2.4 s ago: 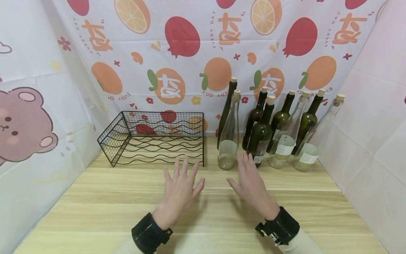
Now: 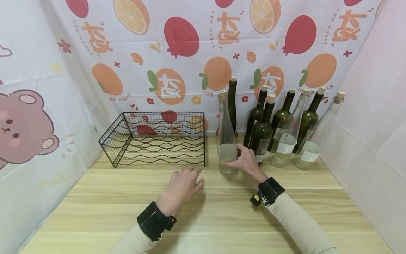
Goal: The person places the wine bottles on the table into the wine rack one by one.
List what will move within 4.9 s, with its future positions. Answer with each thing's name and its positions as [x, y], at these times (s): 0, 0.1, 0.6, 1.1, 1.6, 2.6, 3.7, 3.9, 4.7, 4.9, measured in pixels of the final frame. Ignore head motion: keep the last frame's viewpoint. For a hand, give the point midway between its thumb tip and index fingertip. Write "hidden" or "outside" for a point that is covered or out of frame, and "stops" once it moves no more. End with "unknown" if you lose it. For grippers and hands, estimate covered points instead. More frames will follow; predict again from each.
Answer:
clear glass wine bottle with white label: [226, 139] [225, 140] [218, 147] [213, 152] [212, 157] [212, 171] [211, 176] [211, 177] [207, 177] [202, 176]
left hand: [191, 175] [191, 174] [193, 174] [198, 177] [198, 175] [195, 169] [192, 179] [192, 178] [186, 179] [180, 179]
right hand: [219, 155] [218, 156] [217, 162] [218, 165] [219, 167] [225, 176] [224, 177] [223, 177] [223, 174] [228, 171]

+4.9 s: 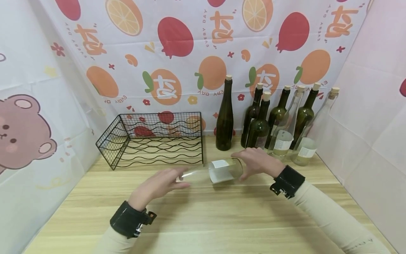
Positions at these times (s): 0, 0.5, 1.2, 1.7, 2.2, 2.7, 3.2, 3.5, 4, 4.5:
clear glass wine bottle with white label: [200, 175] [190, 174] [171, 176] [164, 174] [159, 169] [157, 167] [156, 165] [155, 163] [154, 161] [149, 158]
left hand: [178, 179] [168, 178] [148, 180] [140, 178] [136, 175] [135, 174] [134, 171] [133, 169] [131, 167] [126, 166]

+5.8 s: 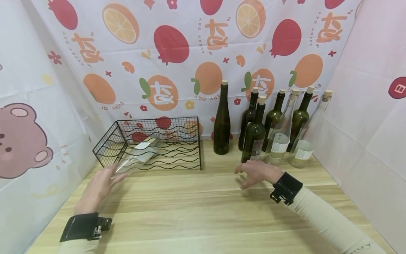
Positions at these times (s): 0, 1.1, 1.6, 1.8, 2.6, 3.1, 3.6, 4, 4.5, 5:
clear glass wine bottle with white label: [133, 160] [126, 157] [127, 156] [126, 156] [121, 158] stops
left hand: [113, 171] [106, 171] [106, 169] [106, 169] [102, 172] [102, 173] [99, 170] [98, 169] [102, 177] [102, 177]

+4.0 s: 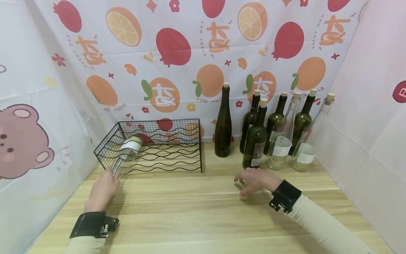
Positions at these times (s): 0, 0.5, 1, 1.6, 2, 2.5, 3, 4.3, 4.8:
clear glass wine bottle with white label: [122, 159] [122, 160] [122, 160] [122, 160] [122, 162] [119, 167] stops
dark green wine bottle with gray label: [256, 138] [256, 138] [256, 138] [256, 138] [256, 138] [256, 138] [256, 138] [256, 138] [247, 135]
left hand: [99, 170] [103, 178] [103, 178] [103, 179] [103, 179] [118, 166] [153, 170] [171, 171] [171, 170]
right hand: [227, 190] [229, 190] [229, 191] [229, 191] [232, 184] [246, 170] [247, 154] [244, 151] [238, 151]

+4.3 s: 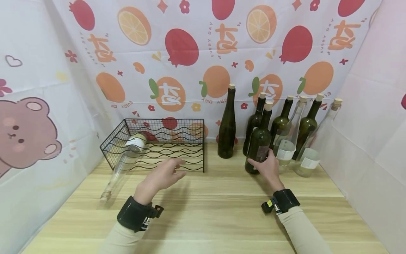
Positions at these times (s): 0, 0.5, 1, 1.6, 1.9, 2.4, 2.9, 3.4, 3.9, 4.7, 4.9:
dark green wine bottle with gray label: [260, 140] [251, 136] [238, 144] [227, 160] [221, 167] [215, 176] [209, 180] [206, 181] [204, 180] [197, 178] [194, 178]
left hand: [174, 169] [174, 168] [175, 168] [173, 161] [175, 162] [183, 173] [187, 178] [193, 180] [192, 179] [184, 176] [181, 176]
right hand: [248, 153] [241, 153] [234, 159] [233, 166] [232, 171] [228, 177] [223, 178] [220, 180] [217, 180] [214, 178] [218, 175]

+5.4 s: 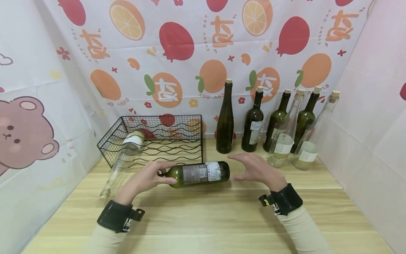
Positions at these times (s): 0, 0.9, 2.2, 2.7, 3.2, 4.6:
dark green wine bottle with gray label: [181, 176] [159, 175] [156, 161] [154, 156] [151, 153] [148, 152]
left hand: [166, 174] [142, 174] [136, 162] [133, 159] [133, 159] [128, 156]

